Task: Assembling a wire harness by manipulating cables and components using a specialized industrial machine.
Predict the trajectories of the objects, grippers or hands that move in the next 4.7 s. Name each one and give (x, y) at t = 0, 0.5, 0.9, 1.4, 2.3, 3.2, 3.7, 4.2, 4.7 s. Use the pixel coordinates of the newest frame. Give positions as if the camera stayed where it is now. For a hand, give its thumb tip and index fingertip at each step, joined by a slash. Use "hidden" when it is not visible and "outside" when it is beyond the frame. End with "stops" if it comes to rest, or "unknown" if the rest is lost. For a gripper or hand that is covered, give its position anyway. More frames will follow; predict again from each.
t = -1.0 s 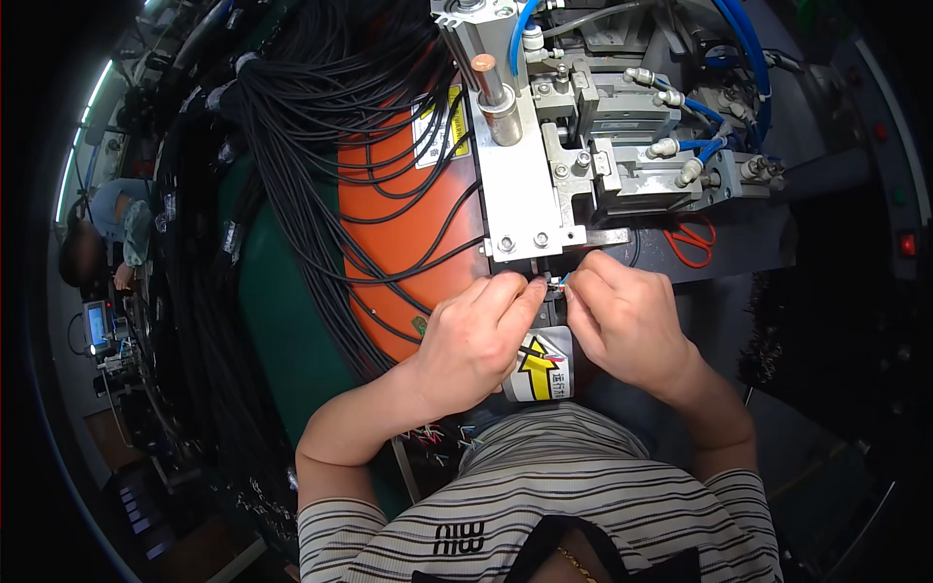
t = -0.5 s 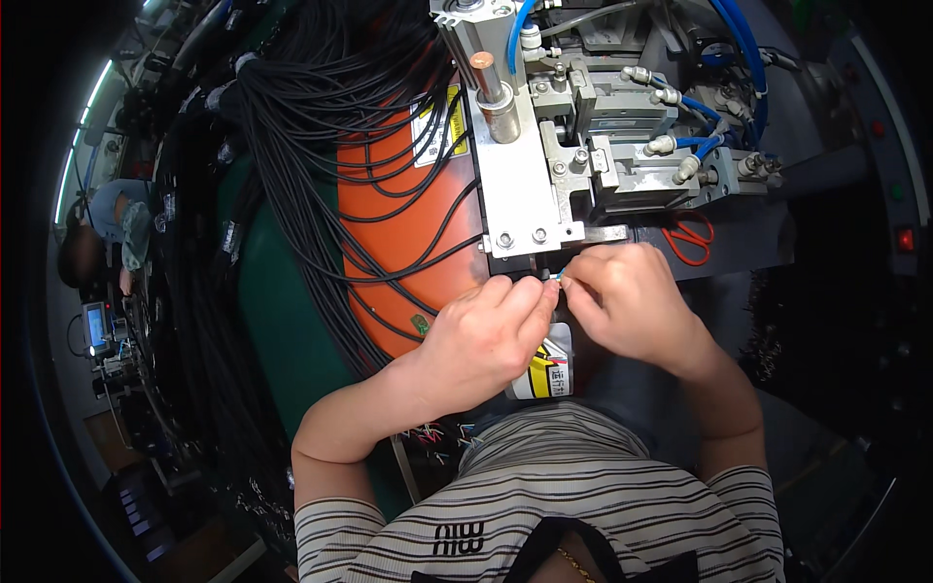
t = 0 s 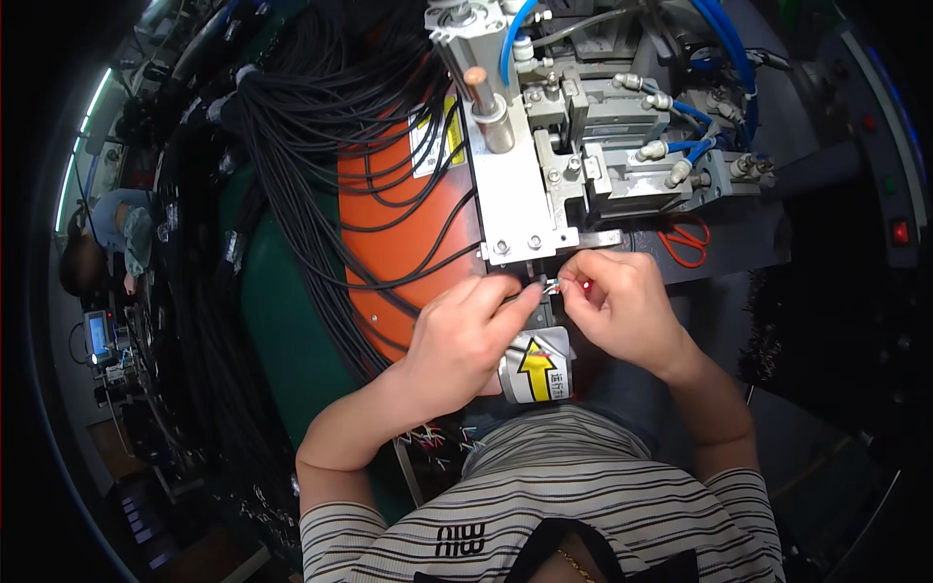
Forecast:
black cable with colored wire ends: (547, 287) (505, 330) (542, 299) (554, 306) (551, 301) (552, 289) stops
left hand: (499, 328)/(534, 288) (508, 321)/(512, 300) (520, 317)/(527, 305) (527, 336)/(546, 305) (533, 324)/(535, 307) (510, 336)/(541, 291) (525, 341)/(552, 290) (529, 335)/(540, 302) (522, 338)/(554, 287)
right hand: (566, 283)/(569, 278) (526, 339)/(522, 322) (560, 303)/(546, 282) (562, 302)/(554, 303) (568, 303)/(545, 294) (565, 299)/(569, 289) (569, 294)/(569, 289) stops

